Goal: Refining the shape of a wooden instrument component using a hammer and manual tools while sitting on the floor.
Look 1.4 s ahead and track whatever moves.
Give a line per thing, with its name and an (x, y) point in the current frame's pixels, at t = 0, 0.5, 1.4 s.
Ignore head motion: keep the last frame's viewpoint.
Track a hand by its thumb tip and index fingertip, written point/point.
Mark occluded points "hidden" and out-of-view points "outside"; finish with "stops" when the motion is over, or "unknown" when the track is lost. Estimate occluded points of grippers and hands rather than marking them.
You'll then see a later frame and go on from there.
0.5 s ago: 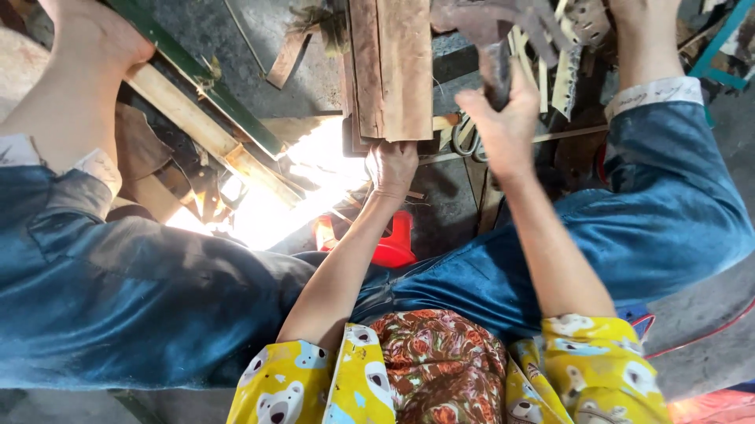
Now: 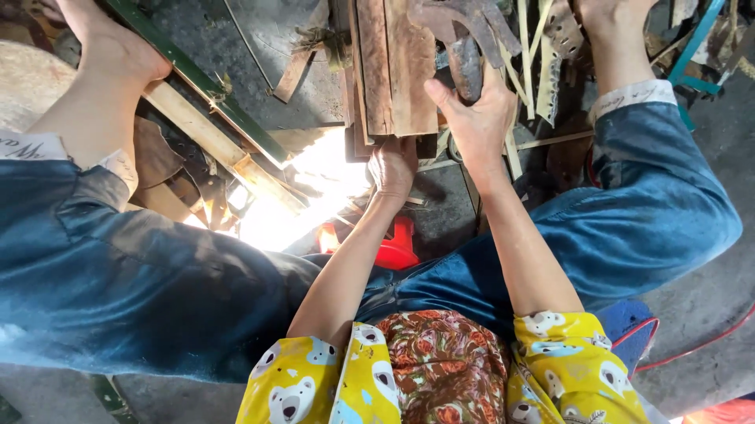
long wooden instrument piece: (395, 68) (398, 64) (411, 68)
left hand: (409, 136)/(406, 152) (411, 136)/(413, 132) (423, 63)/(365, 3)
right hand: (427, 82)/(458, 72) (445, 77)/(465, 75) (448, 84)/(468, 83)

